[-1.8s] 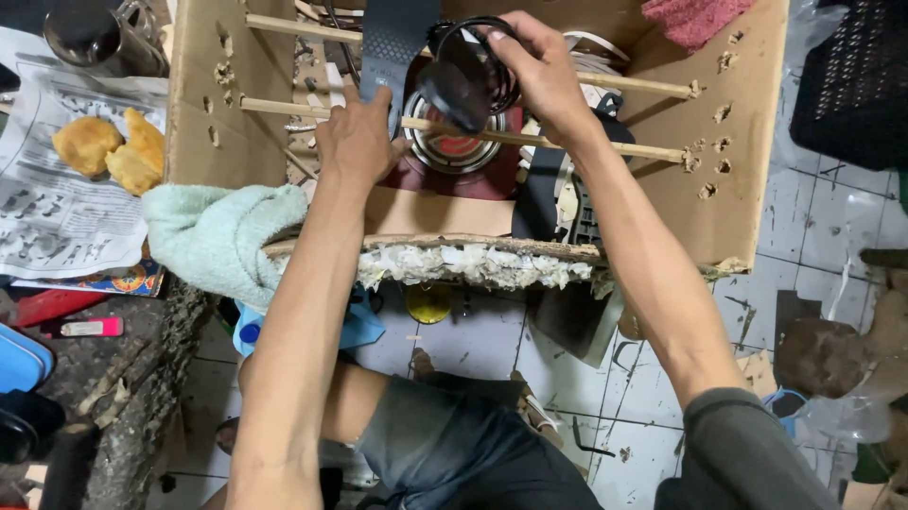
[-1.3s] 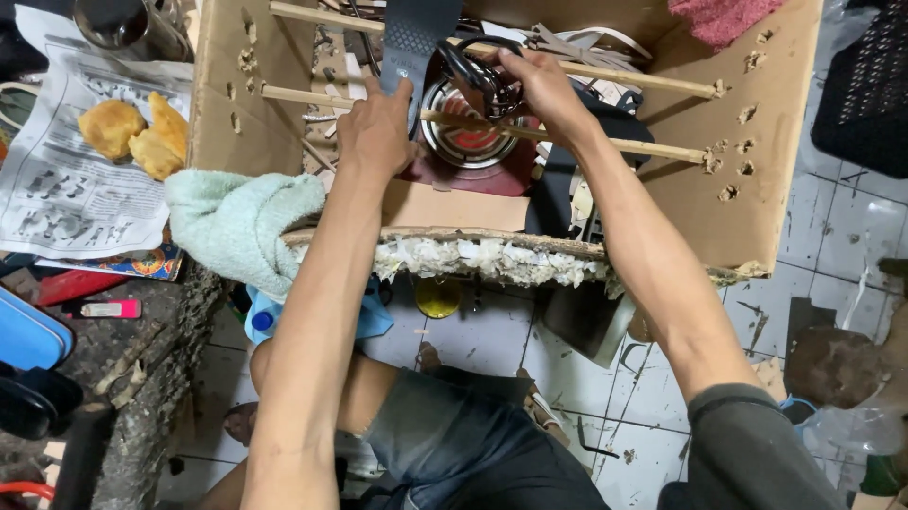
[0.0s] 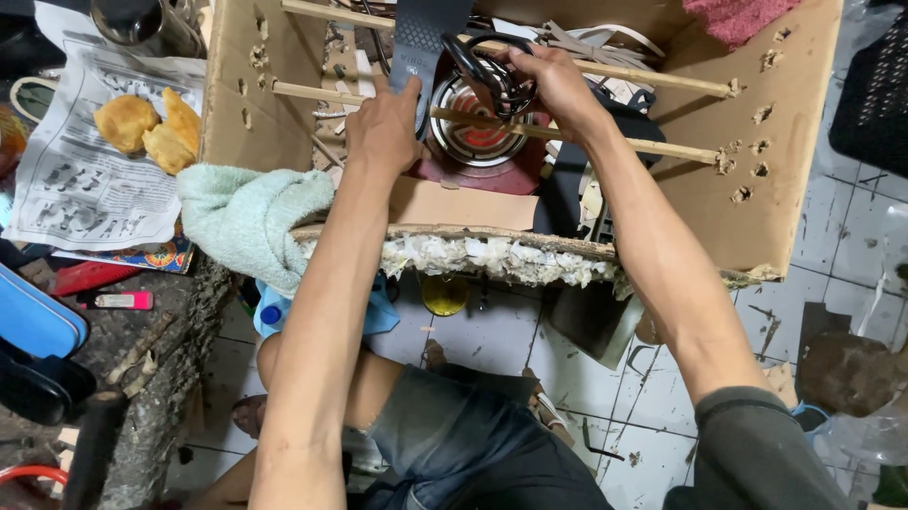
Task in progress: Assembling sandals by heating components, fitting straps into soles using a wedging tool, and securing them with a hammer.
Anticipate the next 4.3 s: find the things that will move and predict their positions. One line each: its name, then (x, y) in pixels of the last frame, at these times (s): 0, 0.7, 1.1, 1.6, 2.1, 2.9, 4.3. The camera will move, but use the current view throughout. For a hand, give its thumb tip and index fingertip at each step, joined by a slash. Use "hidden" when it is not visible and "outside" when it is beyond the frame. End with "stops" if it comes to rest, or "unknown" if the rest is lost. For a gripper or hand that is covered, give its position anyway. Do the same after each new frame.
black strappy sandal upper with pink underside: (490, 74) (493, 51) (562, 42) (529, 65) (524, 66) (458, 115) outside
black heeled outsole: (427, 28) (423, 28) (426, 31) (426, 33) (425, 34) (400, 69) hidden
left hand: (403, 147)/(413, 92) (407, 147)/(412, 99) (415, 150)/(414, 95) (419, 152)/(415, 94) (415, 151)/(414, 91) (369, 214)/(310, 126) outside
right hand: (508, 52)/(489, 63) (527, 49)/(520, 28) (584, 13)/outside (541, 47)/outside (535, 50)/outside (508, 66)/(531, 53) unknown

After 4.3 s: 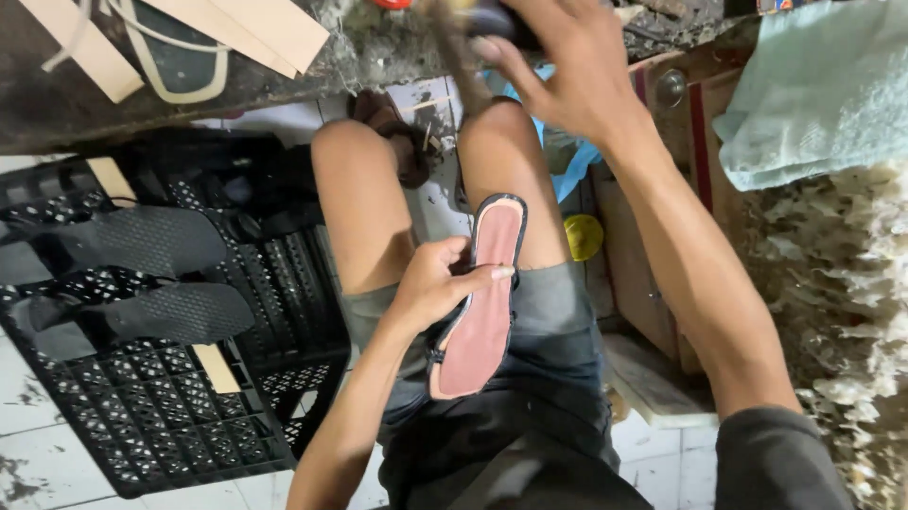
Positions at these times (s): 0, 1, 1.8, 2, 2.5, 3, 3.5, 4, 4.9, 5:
black strappy sandal upper with pink underside: (480, 297) (497, 288) (515, 293) (518, 296) (519, 299) (471, 267) (462, 268) (463, 272) (465, 270) (471, 272)
hammer with black handle: hidden (632, 227) (652, 250) (632, 263) (613, 294) (661, 281) (639, 288) (628, 311) (591, 365) (555, 364)
left hand: (497, 272)/(470, 262) (524, 261)/(513, 250) (520, 269)/(510, 256) (524, 273)/(513, 260) (519, 277)/(505, 252) (453, 274)/(434, 256) (435, 276)/(417, 261) (438, 283)/(422, 269) (446, 279)/(423, 266) (454, 278)/(429, 264)

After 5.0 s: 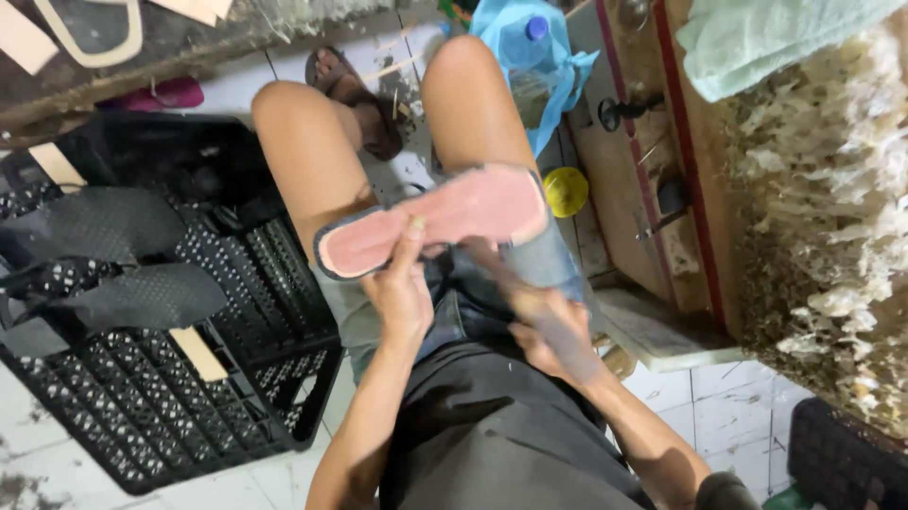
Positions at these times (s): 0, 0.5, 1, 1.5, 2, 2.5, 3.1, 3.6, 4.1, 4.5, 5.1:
black strappy sandal upper with pink underside: (433, 221) (421, 213) (408, 192) (407, 163) (411, 178) (421, 182) (420, 179) (429, 170) (418, 168) (420, 168) (429, 168)
hammer with black handle: (536, 312) (348, 51) outside outside stops
small beige strip: hidden outside outside outside (403, 113) (379, 177) (392, 176) (387, 170) (379, 165) (384, 167) (396, 167)
small beige strip: hidden outside outside hidden hidden hidden hidden hidden outside (413, 198) (419, 198)
left hand: (416, 228)/(389, 218) (372, 214)/(354, 202) (360, 201)/(344, 184) (346, 184)/(330, 166) (375, 191)/(343, 163) (387, 217)/(371, 173) (384, 181)/(372, 168) (378, 174)/(371, 169) (355, 173)/(336, 150) (375, 188)/(353, 162) (391, 191)/(353, 163)
right hand: (517, 315)/(527, 308) (349, 72)/(360, 32) outside outside (442, 127)/(438, 115) (411, 173)/(405, 171) (414, 179)/(413, 173) unknown

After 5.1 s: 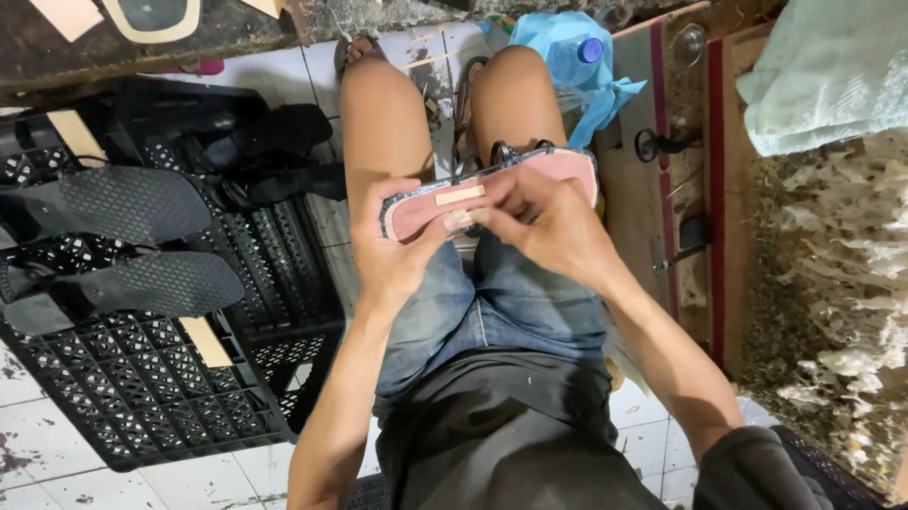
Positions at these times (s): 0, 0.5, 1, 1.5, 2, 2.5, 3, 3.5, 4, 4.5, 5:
black strappy sandal upper with pink underside: (487, 194) (486, 194) (534, 273) (721, 282) outside (827, 273) (518, 321) (518, 327) (509, 376) (504, 374) (500, 379)
black heeled outsole: hidden hidden hidden hidden hidden hidden (622, 328) (584, 370) (535, 375) (543, 384) (544, 388)
small beige strip: (460, 194) (462, 193) (543, 249) (746, 260) outside (848, 258) (530, 290) (530, 307) hidden hidden hidden
small beige strip: (465, 218) (469, 218) (525, 275) (720, 258) outside (828, 248) (508, 294) (508, 316) hidden hidden hidden
left hand: (445, 213)/(408, 180) (447, 218)/(396, 173) (527, 246)/(513, 216) (749, 217)/(734, 202) outside (876, 192)/(853, 190) (513, 252)/(504, 234) (473, 260)/(491, 216) (493, 316)/(526, 275) (490, 320)/(527, 280) (484, 331)/(518, 295)
right hand: (480, 213)/(484, 198) (494, 209)/(514, 193) (546, 277)/(560, 279) outside unknown

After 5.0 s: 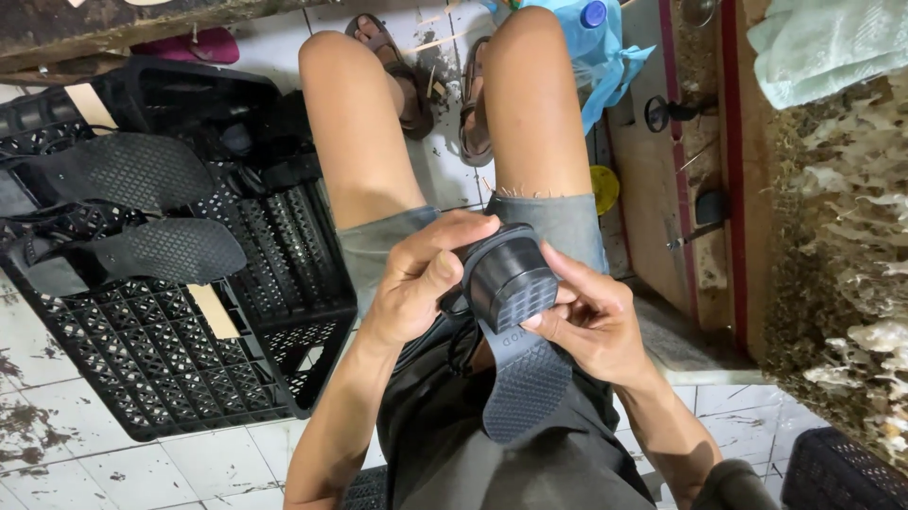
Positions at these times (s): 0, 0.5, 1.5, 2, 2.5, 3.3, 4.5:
black strappy sandal upper with pink underside: (465, 309) (469, 301) (446, 339) (537, 233) (530, 252) (531, 243) (543, 231)
black heeled outsole: (519, 329) (526, 338) (498, 366) (555, 272) (554, 302) (544, 282) (547, 281)
left hand: (447, 257)/(486, 225) (525, 325)/(495, 229) (505, 344)/(480, 271) (466, 329)/(439, 261) (510, 331)/(498, 296) (522, 313)/(484, 321) (518, 295)/(504, 273)
right hand: (536, 321)/(546, 250) (540, 328)/(551, 261) (498, 358)/(508, 290) (625, 288)/(609, 214) (533, 311)/(544, 295) (530, 285)/(542, 277) (565, 269)/(573, 242)

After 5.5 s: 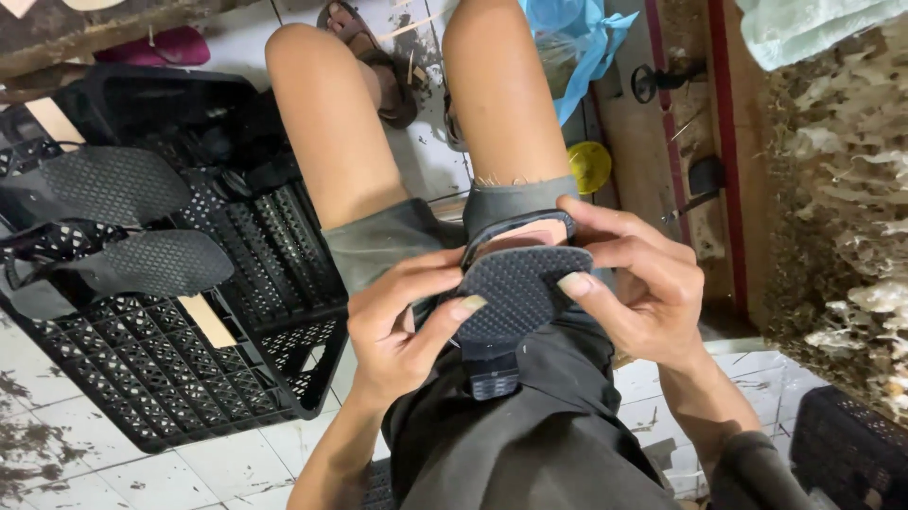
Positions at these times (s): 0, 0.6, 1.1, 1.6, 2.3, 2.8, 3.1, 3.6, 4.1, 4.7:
black strappy sandal upper with pink underside: (514, 238) (517, 254) (518, 270) (508, 283) (471, 302) (409, 285) (412, 279) (425, 239) (434, 184) (439, 179)
black heeled outsole: (511, 303) (515, 308) (512, 326) (516, 329) (473, 318) (406, 274) (403, 273) (411, 265) (434, 212) (445, 205)
left hand: (473, 301)/(459, 278) (468, 313)/(459, 291) (482, 316)/(465, 274) (500, 315)/(500, 275) (456, 249)/(455, 276) (347, 222)/(357, 256) (335, 244)/(352, 271) (430, 282)/(389, 222) (428, 227)/(422, 191) (450, 203)/(441, 195)
right hand: (567, 281)/(574, 264) (562, 280)/(589, 259) (581, 295)/(590, 283) (552, 293)/(553, 263) (478, 261)/(475, 234) (466, 298)/(470, 218) (440, 295)/(464, 246) (443, 253)/(443, 231) (442, 206)/(442, 201) (457, 198)/(465, 204)

